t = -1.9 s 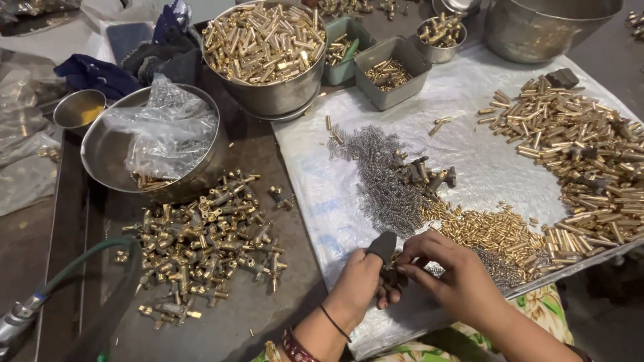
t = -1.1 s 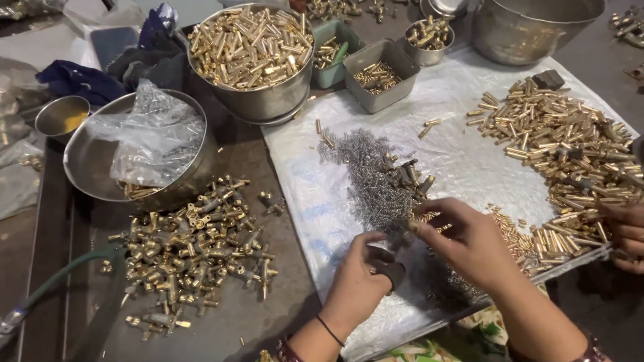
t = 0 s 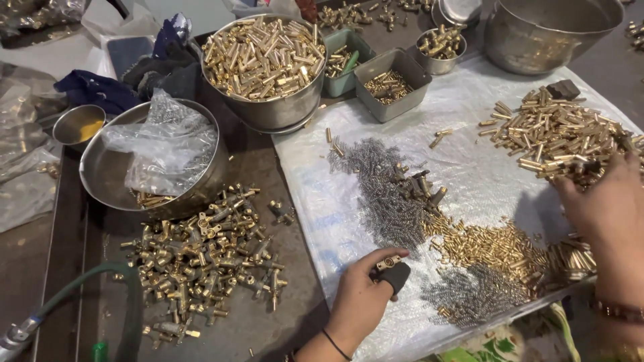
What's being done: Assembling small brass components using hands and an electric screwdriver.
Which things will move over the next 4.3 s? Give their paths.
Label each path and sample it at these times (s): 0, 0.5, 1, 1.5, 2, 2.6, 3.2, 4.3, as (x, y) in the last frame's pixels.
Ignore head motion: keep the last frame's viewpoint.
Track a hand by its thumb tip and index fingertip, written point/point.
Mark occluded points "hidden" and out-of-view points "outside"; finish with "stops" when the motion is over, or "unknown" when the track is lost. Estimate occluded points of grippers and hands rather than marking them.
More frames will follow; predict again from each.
brass valve body: (387, 264) (382, 257) (401, 267) (400, 276) (388, 256) (399, 274) (389, 299) (379, 298)
left hand: (392, 278)/(405, 256) (390, 272)/(402, 253) (394, 287)/(405, 262) (403, 291)/(406, 274) (398, 274)/(408, 255) (398, 292)/(411, 270) (402, 269)/(414, 279) (378, 250)/(393, 272)
right hand: (556, 189)/(617, 168) (439, 292)/(424, 275) (423, 272)/(418, 252) (423, 285)/(408, 267) (568, 226)/(561, 207) (428, 260)/(420, 243) (444, 264)/(437, 240) (399, 281)/(397, 269)

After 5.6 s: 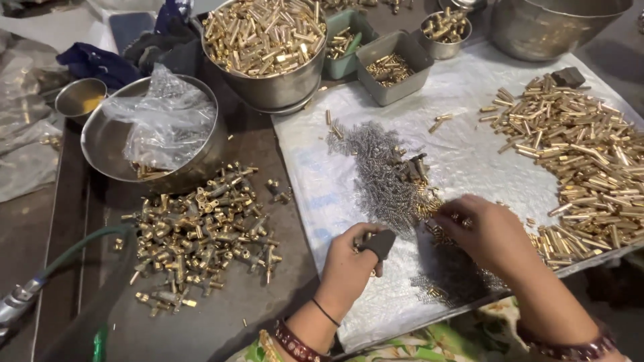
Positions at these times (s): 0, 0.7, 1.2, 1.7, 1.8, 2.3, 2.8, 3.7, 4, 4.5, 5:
brass valve body: (366, 240) (388, 264) (398, 255) (378, 245) (374, 243) (388, 255) (395, 263) (377, 279) (378, 280) (367, 268) (378, 271)
left hand: (382, 249)/(386, 231) (382, 276)/(383, 253) (392, 273)/(399, 249) (388, 258)/(387, 243) (382, 255)/(388, 241) (396, 268)/(405, 255) (399, 278)/(407, 259) (389, 244)/(402, 260) (387, 245)/(401, 258) (364, 222)/(385, 253) (379, 236)/(392, 259)
right hand: (436, 225)/(435, 213) (442, 241)/(443, 224) (416, 259)/(416, 252) (542, 207)/(541, 190) (560, 215)/(559, 201) (418, 251)/(411, 237) (417, 251)/(415, 241) (453, 193)/(449, 183) (433, 192)/(437, 186) (415, 232)/(406, 218) (398, 257)/(397, 244)

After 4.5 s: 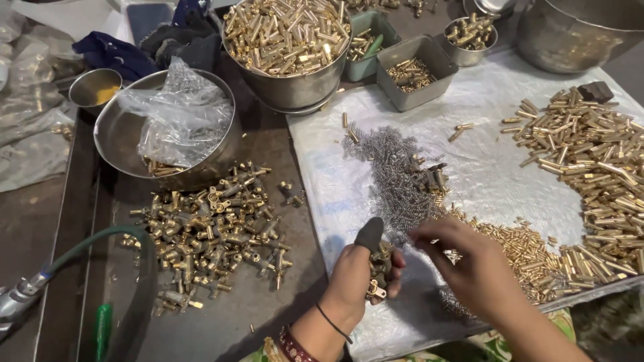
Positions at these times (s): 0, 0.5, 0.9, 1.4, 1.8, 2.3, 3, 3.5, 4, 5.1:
brass valve body: (377, 277) (388, 280) (393, 293) (382, 281) hidden hidden hidden hidden hidden hidden
brass valve body: (435, 179) (435, 179) (435, 178) (370, 237) (392, 247) (391, 250) (399, 269) (397, 269) (387, 263) (415, 261)
left hand: (377, 229)/(397, 262) (391, 244)/(403, 268) (405, 264)/(411, 275) (388, 238)/(400, 236) (413, 260)/(411, 248) (407, 260)/(410, 254) (413, 275)/(415, 252) (419, 276)/(418, 257) (408, 271)/(413, 258) (421, 274)/(428, 266)
right hand: (429, 243)/(421, 228) (410, 268)/(411, 254) (437, 173)/(441, 155) (446, 169)/(439, 159) (445, 165)/(443, 153) (464, 231)/(456, 219) (422, 271)/(419, 252) (428, 262)/(423, 250) (420, 266)/(414, 254) (444, 263)/(439, 249)

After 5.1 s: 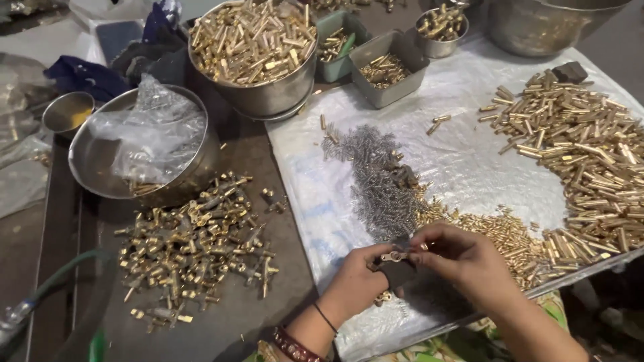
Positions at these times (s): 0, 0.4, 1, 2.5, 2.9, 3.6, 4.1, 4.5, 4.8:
brass valve body: (393, 257) (399, 265) (391, 266) (373, 273) (326, 241) hidden hidden hidden hidden
brass valve body: (406, 177) (406, 177) (406, 177) (406, 177) (406, 177) (399, 178) (359, 229) (352, 218) (359, 230)
left hand: (402, 270)/(409, 261) (404, 279)/(411, 264) (399, 280)/(409, 269) (366, 240)/(384, 247) (313, 208)/(338, 224) (361, 232)/(348, 212) (372, 238)/(360, 215) (353, 228)/(362, 226) (366, 245)/(372, 231)
right hand: (423, 257)/(418, 244) (418, 247)/(414, 241) (408, 259)/(412, 252) (390, 258)/(391, 246) (386, 282)/(377, 255) (422, 199)/(416, 180) (400, 235)/(399, 219) (419, 306)/(411, 294) (422, 302)/(408, 288)

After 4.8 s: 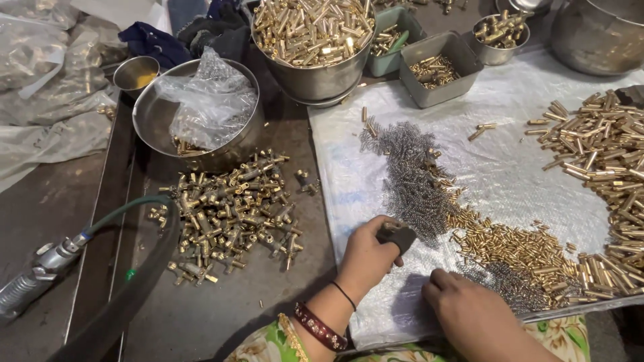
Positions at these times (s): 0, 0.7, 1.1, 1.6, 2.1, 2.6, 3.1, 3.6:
brass valve body: (390, 227) (400, 234) (402, 244) (402, 234) (402, 234) (410, 248) (414, 247) (399, 259)
brass spindle rod: hidden hidden hidden hidden hidden (443, 245) (422, 244) hidden
left hand: (397, 242)/(404, 230) (408, 248)/(412, 234) (407, 263)/(421, 240) (411, 248)/(419, 232) (415, 248)/(420, 235) (402, 265)/(417, 241) (420, 272)/(427, 269) (402, 235)/(414, 255)
right hand: (445, 308)/(432, 293) (440, 236)/(433, 220) (424, 245)/(425, 237) (635, 230)/(643, 226) (625, 221)/(641, 216) (436, 251)/(426, 239) (436, 254)/(427, 239) (469, 191)/(468, 184)

